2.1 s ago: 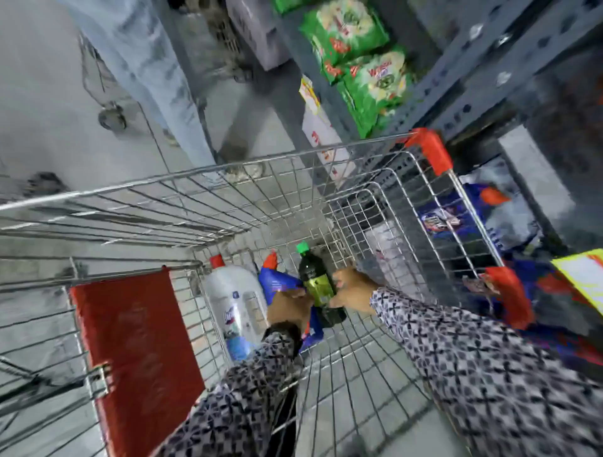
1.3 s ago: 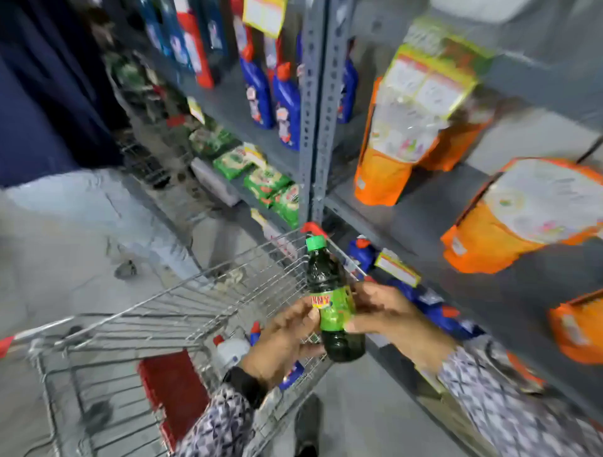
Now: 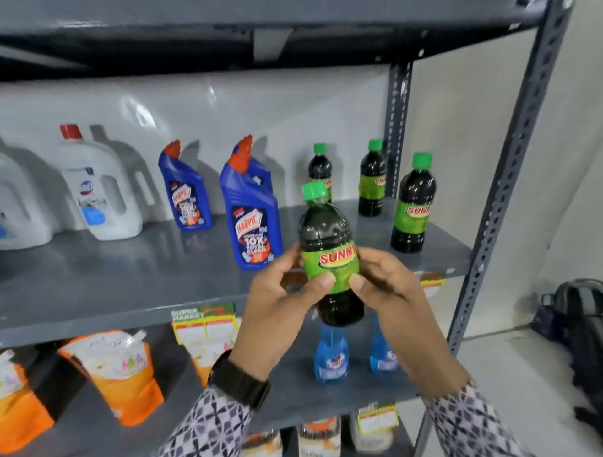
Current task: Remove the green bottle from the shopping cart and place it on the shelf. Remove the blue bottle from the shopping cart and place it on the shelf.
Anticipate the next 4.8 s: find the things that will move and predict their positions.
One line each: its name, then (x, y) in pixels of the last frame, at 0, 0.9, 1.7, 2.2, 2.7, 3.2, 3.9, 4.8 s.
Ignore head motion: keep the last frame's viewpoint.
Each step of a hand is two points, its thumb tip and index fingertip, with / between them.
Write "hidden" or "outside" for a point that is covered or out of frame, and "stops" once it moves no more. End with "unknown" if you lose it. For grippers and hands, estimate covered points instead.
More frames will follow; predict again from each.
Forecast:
dark bottle with green cap and label: (330, 259) (343, 204) stops
blue Harpic bottle: outside outside outside outside outside outside (292, 372) (166, 217)
left hand: (330, 276)/(317, 243) (343, 230)/(324, 206) outside outside outside outside (250, 411)/(257, 362) (146, 239)/(137, 214)
right hand: (351, 281)/(347, 256) (365, 227)/(372, 199) outside outside outside outside (299, 406)/(301, 362) (174, 225)/(172, 211)

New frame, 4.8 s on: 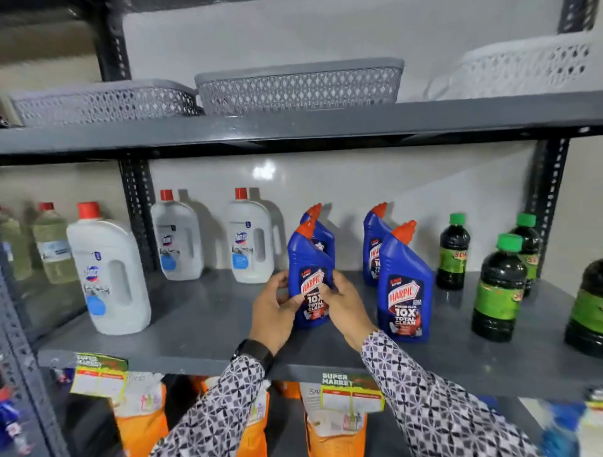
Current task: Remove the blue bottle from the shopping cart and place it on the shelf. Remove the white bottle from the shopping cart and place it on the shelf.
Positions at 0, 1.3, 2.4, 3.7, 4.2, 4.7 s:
white Domex bottle: hidden outside outside (219, 358) (206, 272) (212, 269)
left hand: (299, 299)/(297, 275) outside outside (166, 407)/(181, 379) (176, 294)/(176, 279) (181, 312)/(185, 292)
right hand: (321, 288)/(318, 274) outside outside (241, 346)/(229, 335) (220, 273)/(219, 269) (212, 318)/(226, 289)

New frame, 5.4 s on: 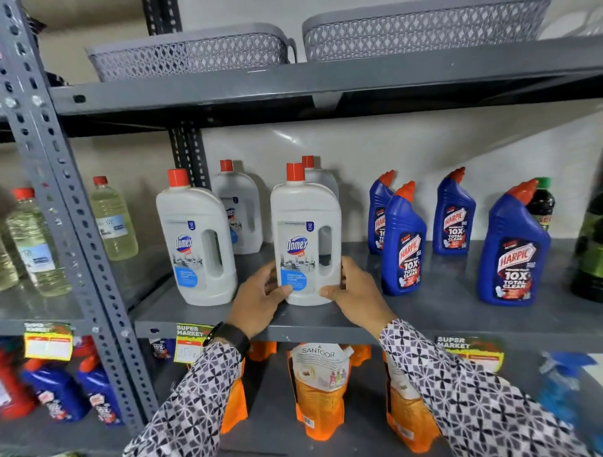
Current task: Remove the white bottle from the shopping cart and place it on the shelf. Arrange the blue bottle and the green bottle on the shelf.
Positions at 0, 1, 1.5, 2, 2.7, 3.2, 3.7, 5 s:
dark bottle with green cap and label: (593, 259) (593, 259) (593, 259) (593, 259) (593, 259) outside outside outside
blue Harpic bottle: (403, 245) (398, 247) (413, 251) (413, 251) (405, 252) stops
white Domex bottle: (306, 240) (291, 244) stops
left hand: (290, 288)/(287, 263) (395, 271)/(391, 262) (413, 285)/(409, 264) (413, 286)/(399, 264) outside outside/(598, 255) outside/(596, 254) outside
right hand: (323, 289)/(329, 264) (411, 282)/(413, 260) (432, 291)/(434, 264) (431, 294)/(435, 266) outside outside outside outside

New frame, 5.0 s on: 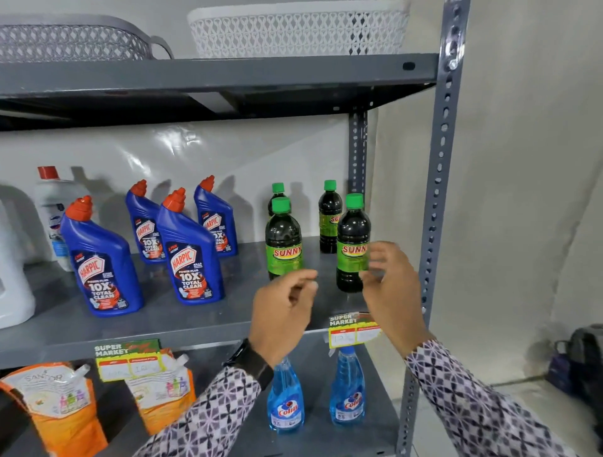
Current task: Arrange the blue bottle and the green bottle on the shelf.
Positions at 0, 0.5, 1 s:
left hand: (311, 283)/(316, 269) (346, 268)/(339, 251) (342, 265)/(338, 246)
right hand: (366, 273)/(370, 245) (359, 281)/(361, 244) (353, 280)/(365, 248)

